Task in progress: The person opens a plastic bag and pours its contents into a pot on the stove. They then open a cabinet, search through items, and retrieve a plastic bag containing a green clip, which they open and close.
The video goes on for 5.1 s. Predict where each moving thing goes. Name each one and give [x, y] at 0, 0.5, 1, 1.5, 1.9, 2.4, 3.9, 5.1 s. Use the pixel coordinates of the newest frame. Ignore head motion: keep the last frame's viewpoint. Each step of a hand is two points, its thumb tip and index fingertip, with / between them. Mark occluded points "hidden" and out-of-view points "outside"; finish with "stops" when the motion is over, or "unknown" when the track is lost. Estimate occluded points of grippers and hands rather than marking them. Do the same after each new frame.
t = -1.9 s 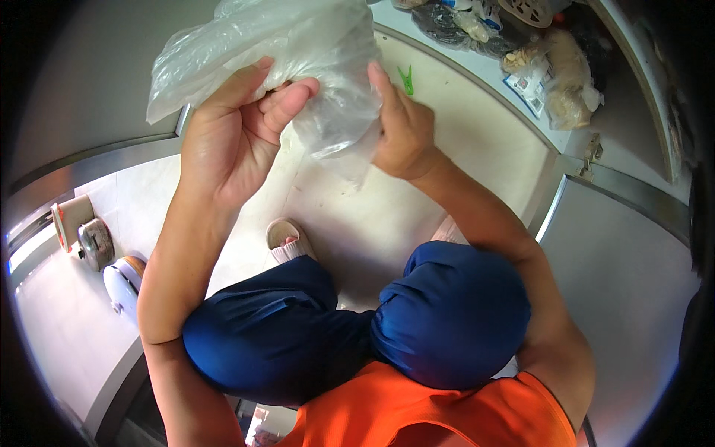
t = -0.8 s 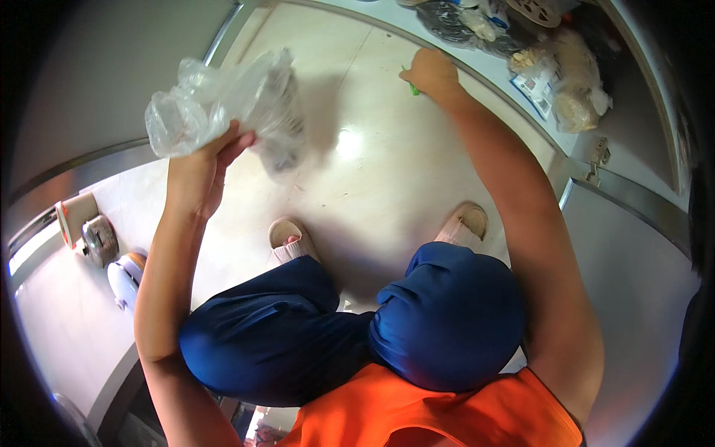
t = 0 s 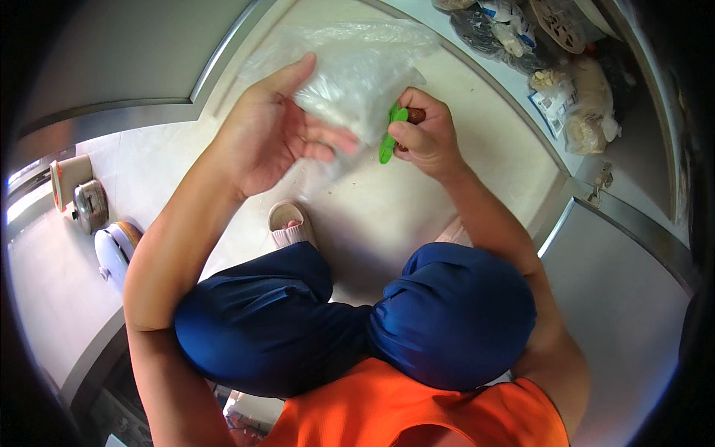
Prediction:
clear plastic bag: [346, 84] [352, 71] [375, 75] [334, 125] [332, 140] [336, 159] [356, 113] [632, 150]
green clip: [392, 132] [369, 108] [428, 102] [443, 91] [370, 80] [377, 98] [377, 136] [637, 134]
dried red dates: [414, 116] [380, 121] [417, 122] [464, 126] [414, 86] [423, 98] hidden hidden
left hand: [319, 68]/[341, 98] [325, 48]/[319, 79] [356, 119]/[380, 55] [323, 108]/[324, 79] [325, 117]/[324, 96] [336, 137]/[338, 117] [328, 131]/[350, 73] [124, 170]/[123, 154]
right hand: [385, 125]/[384, 115] [387, 70]/[363, 78] [462, 57]/[406, 65] [457, 79]/[425, 66] [369, 87]/[365, 57] [370, 113]/[373, 74] [378, 161]/[372, 70] [612, 175]/[604, 168]

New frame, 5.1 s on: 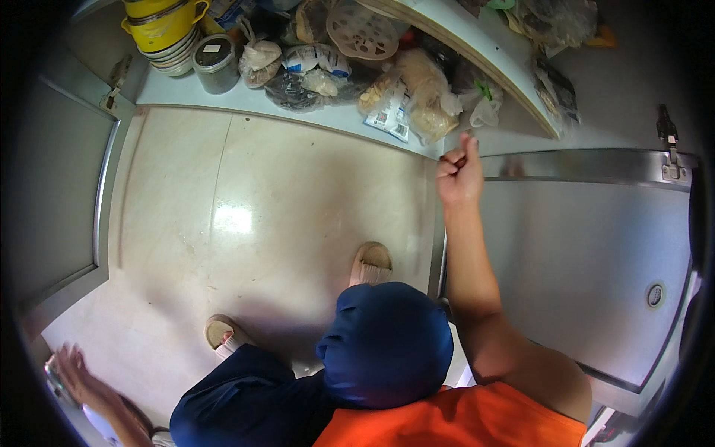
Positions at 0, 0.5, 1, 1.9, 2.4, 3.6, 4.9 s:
grey metal-framed cabinet door: [581, 268] [581, 268] [576, 269] [420, 105] hidden hidden hidden
right hand: [475, 138]/[464, 139] [436, 314]/[439, 320] [585, 351]/[585, 353] outside unknown

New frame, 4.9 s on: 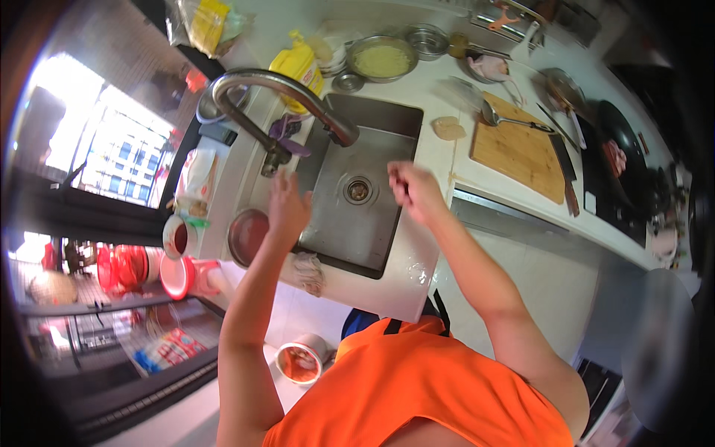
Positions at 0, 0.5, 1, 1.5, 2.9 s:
dried red dates: hidden [341, 196] [327, 205] [324, 209] hidden
left hand: [310, 196]/[295, 176] [289, 192]/[281, 167] [318, 214]/[317, 200] [326, 216]/[328, 210] [318, 206]/[317, 207]
right hand: [397, 174]/[389, 173] [347, 189]/[335, 186] [326, 188]/[322, 187] [326, 191]/[322, 192] [323, 208]/[316, 199]

